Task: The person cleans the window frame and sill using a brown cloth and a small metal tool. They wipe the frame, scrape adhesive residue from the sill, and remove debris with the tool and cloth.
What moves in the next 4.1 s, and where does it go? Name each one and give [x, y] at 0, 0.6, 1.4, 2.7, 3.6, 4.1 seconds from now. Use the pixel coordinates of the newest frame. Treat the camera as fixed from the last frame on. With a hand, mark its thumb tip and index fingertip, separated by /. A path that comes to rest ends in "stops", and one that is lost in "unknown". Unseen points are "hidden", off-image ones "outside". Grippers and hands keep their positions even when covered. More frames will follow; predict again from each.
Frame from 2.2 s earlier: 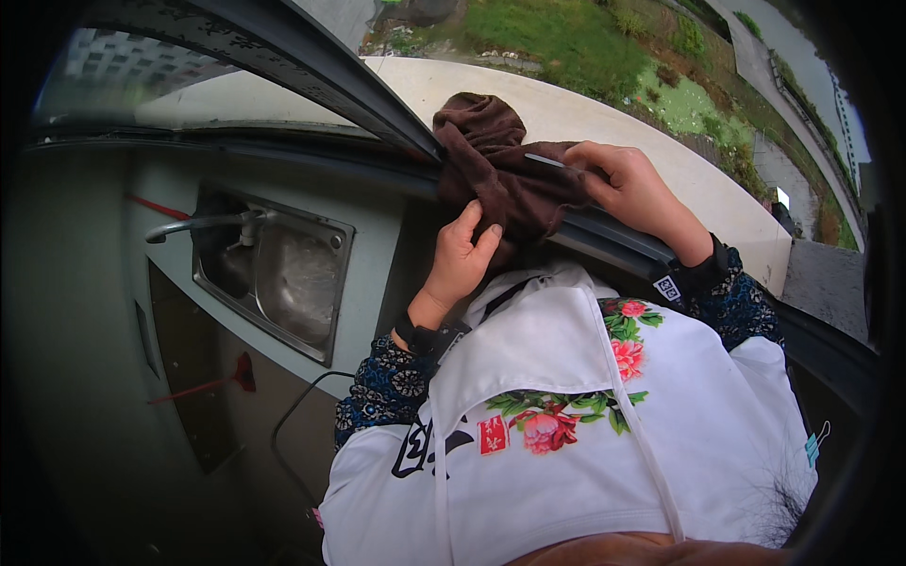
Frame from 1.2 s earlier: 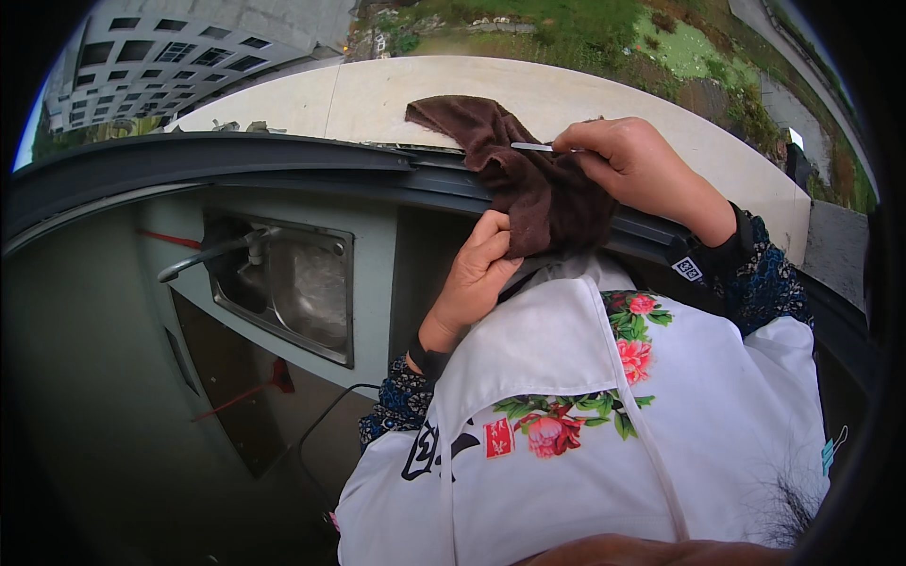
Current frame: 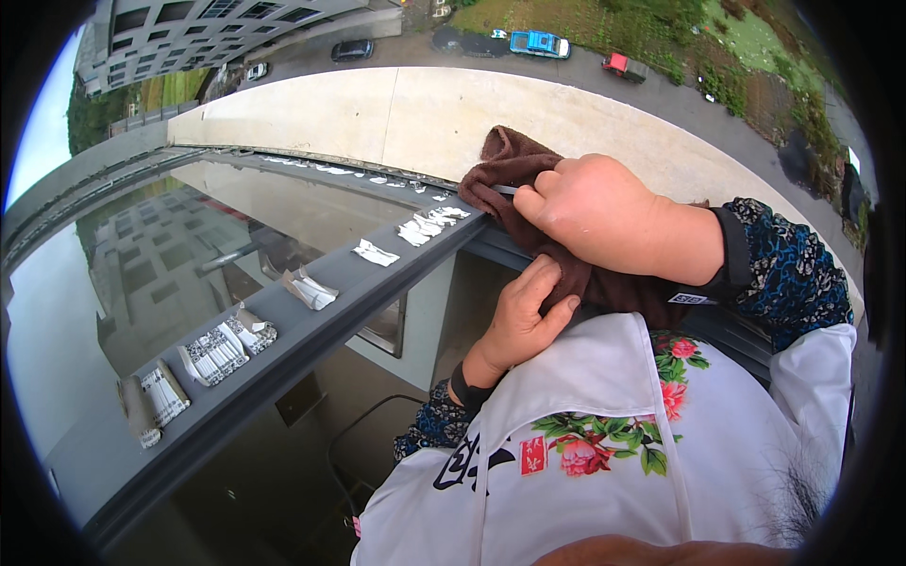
brown cloth: [545, 233] [552, 245] [581, 234] [814, 258] [808, 260] [806, 226]
small thin metal tool: [507, 190] [555, 196] [630, 210] [759, 385] [757, 372] [751, 377]
left hand: [573, 300]/[568, 269] [566, 295]/[554, 253] [562, 292]/[568, 264] [806, 321]/[821, 314] [809, 338]/[838, 327] [810, 311]/[828, 298]
right hand: [548, 217]/[544, 207] [540, 218]/[538, 206] [660, 229]/[642, 210] [744, 399]/[752, 388] [741, 387]/[748, 377] [737, 389]/[744, 379]

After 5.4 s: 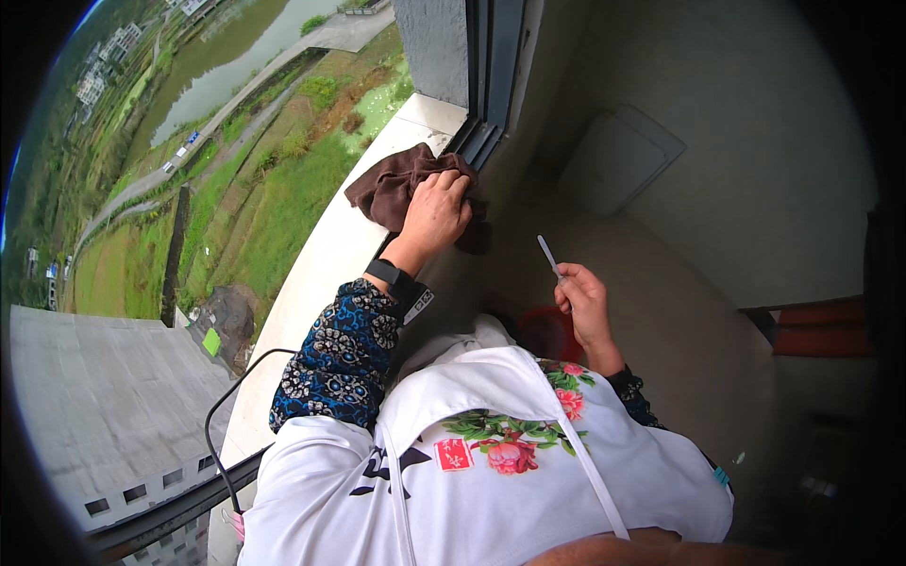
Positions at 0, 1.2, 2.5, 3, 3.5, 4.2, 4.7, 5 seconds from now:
brown cloth: [399, 187] [405, 179] [422, 185] [439, 189] stops
small thin metal tool: [549, 258] [557, 263] [498, 148] [506, 150] hidden hidden hidden hidden
left hand: [463, 205]/[468, 179] [487, 156]/[482, 136] [498, 213]/[502, 201] [504, 236]/[524, 205] [513, 234]/[530, 209] [515, 237]/[523, 224] [518, 233]/[529, 215] [521, 234]/[530, 217]
right hand: [559, 279]/[552, 271] [562, 283]/[558, 274] [508, 167]/[506, 162] [511, 171]/[514, 170] [521, 162]/[525, 161] [513, 175]/[513, 170] [499, 162]/[501, 162] [493, 146]/[496, 146]

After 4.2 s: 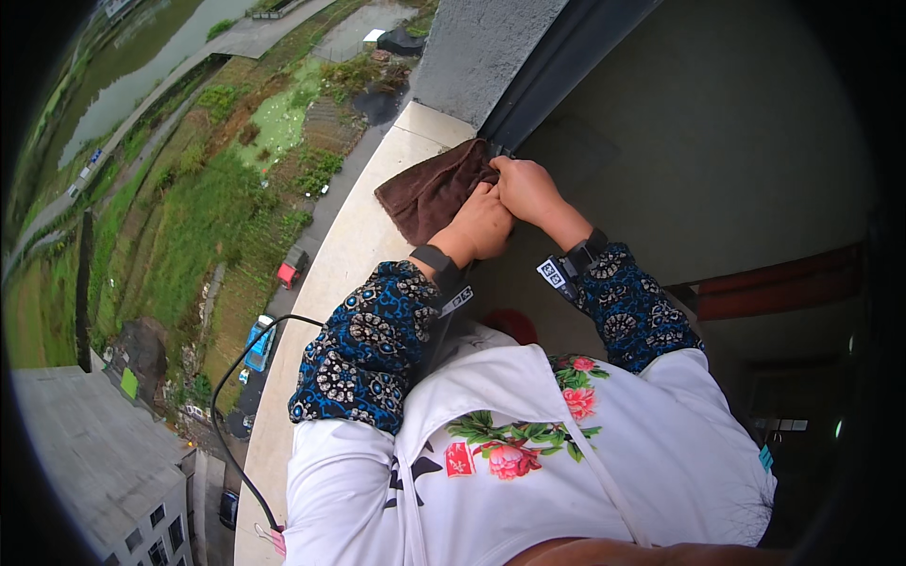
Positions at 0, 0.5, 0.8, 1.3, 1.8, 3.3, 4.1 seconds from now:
brown cloth: [432, 191] [429, 191] [427, 190] [427, 187] [434, 190] [447, 254] [457, 245]
left hand: [504, 234]/[510, 221] [504, 230]/[511, 214] [509, 231]/[514, 215] [502, 225]/[510, 200] [476, 225]/[474, 192] [459, 140]/[459, 135] [422, 235]/[416, 219]
right hand: [500, 177]/[496, 173] [482, 165]/[480, 165] [475, 150]/[474, 149] [480, 145]/[478, 144] [542, 238]/[537, 224] [472, 269]/[466, 258] [477, 257]/[474, 250]

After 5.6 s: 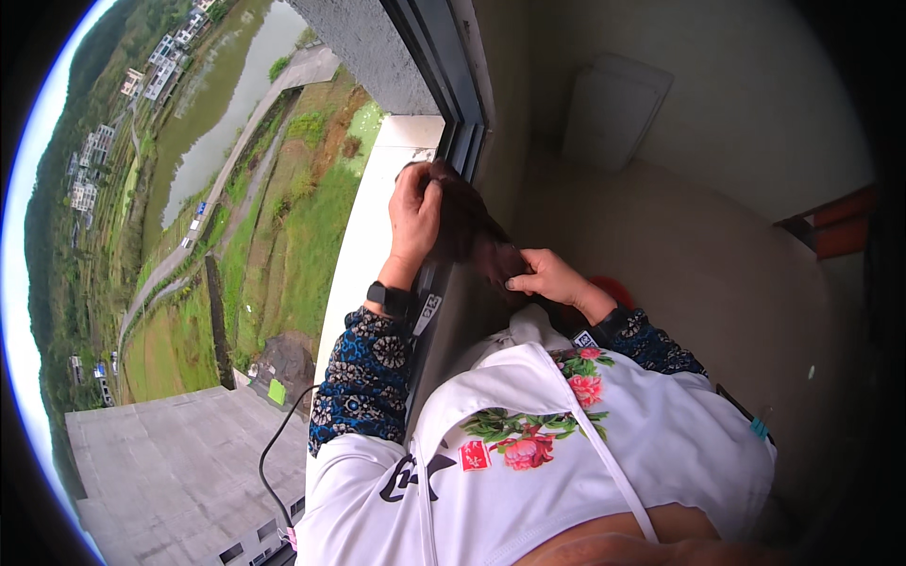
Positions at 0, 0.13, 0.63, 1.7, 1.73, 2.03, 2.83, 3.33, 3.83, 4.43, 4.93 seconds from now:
brown cloth: [470, 229] [472, 197] [469, 257] [489, 467] [490, 465] [432, 439] [423, 471] [469, 537] [477, 505] [498, 509] [499, 499]
small thin metal tool: hidden hidden [543, 268] [482, 460] [481, 451] [461, 277] [437, 273] [362, 396] [429, 561] [498, 562] [502, 524]
left hand: [446, 182]/[441, 167] [481, 156]/[467, 123] [481, 263]/[482, 234] [498, 473]/[476, 455] [488, 480]/[468, 462] [477, 429]/[443, 425] [448, 484]/[422, 486] [468, 563]/[435, 559] [456, 511]/[450, 494] [494, 553]/[493, 536] [498, 539]/[503, 520]
right hand: [506, 283]/[508, 278] [508, 276]/[511, 271] [534, 297]/[513, 287] [497, 454]/[475, 456] [494, 446]/[468, 449] [475, 299]/[466, 303] [452, 290]/[447, 296] [375, 408]/[393, 420] [442, 559]/[439, 549] [334, 522]/[344, 528] [383, 536]/[390, 544]

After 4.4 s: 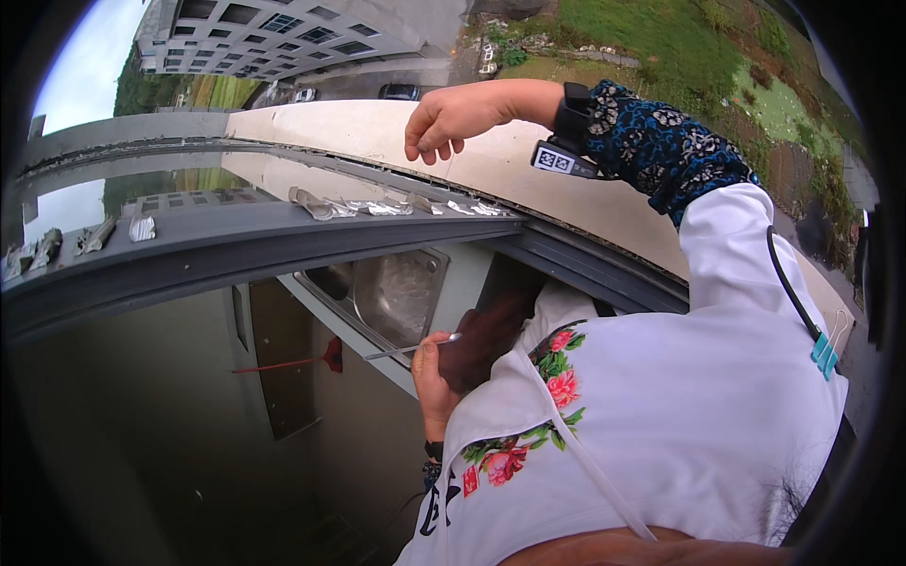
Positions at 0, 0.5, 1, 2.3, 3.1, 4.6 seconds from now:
brown cloth: [481, 340] [487, 329] [490, 327] [496, 312] [503, 294] [502, 304]
small thin metal tool: [413, 347] [456, 335] [463, 325] [441, 309] [445, 301] [451, 309]
left hand: [426, 342]/[446, 335] [438, 334]/[460, 332] [447, 324]/[466, 322] [460, 307]/[480, 309] [464, 296]/[479, 294] [470, 305]/[484, 302]
right hand: [427, 149]/[418, 158] [404, 185]/[392, 190] [494, 186]/[470, 187] [480, 209]/[481, 211] [480, 182]/[477, 189] [595, 126]/[581, 112]

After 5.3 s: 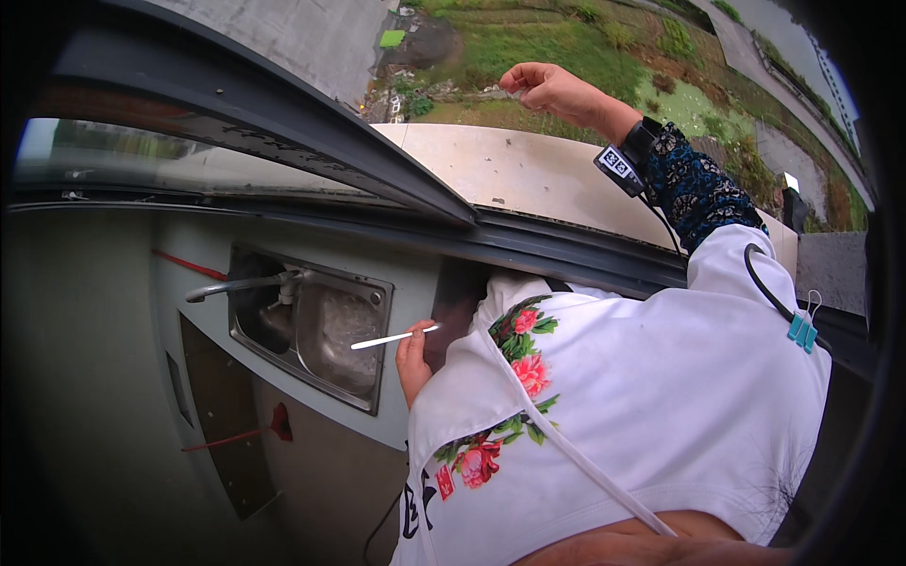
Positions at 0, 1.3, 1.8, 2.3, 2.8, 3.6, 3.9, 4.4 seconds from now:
brown cloth: [450, 314] [452, 327] [455, 323] [468, 326] [459, 336] [504, 348] [498, 318] [512, 293]
small thin metal tool: [394, 338] [397, 345] [404, 333] [417, 325] [439, 320] [488, 283] [669, 217] [695, 221]
gray-framed sliding glass window: [177, 153] [177, 153] [220, 157] [244, 139] [452, 98] [509, 77] [509, 77] [542, 48]
left hand: [413, 329]/[430, 323] [418, 334]/[434, 326] [426, 327]/[442, 320] [439, 321]/[455, 315] [435, 317]/[453, 315] [513, 319]/[525, 309] [476, 283]/[483, 256] [501, 264]/[512, 242]
right hand: [529, 103]/[501, 87] [529, 108]/[515, 110] [453, 153]/[421, 128] [431, 154]/[402, 122] [738, 197]/[755, 145] [497, 303]/[484, 298] [675, 236]/[676, 218] [707, 247]/[708, 228]

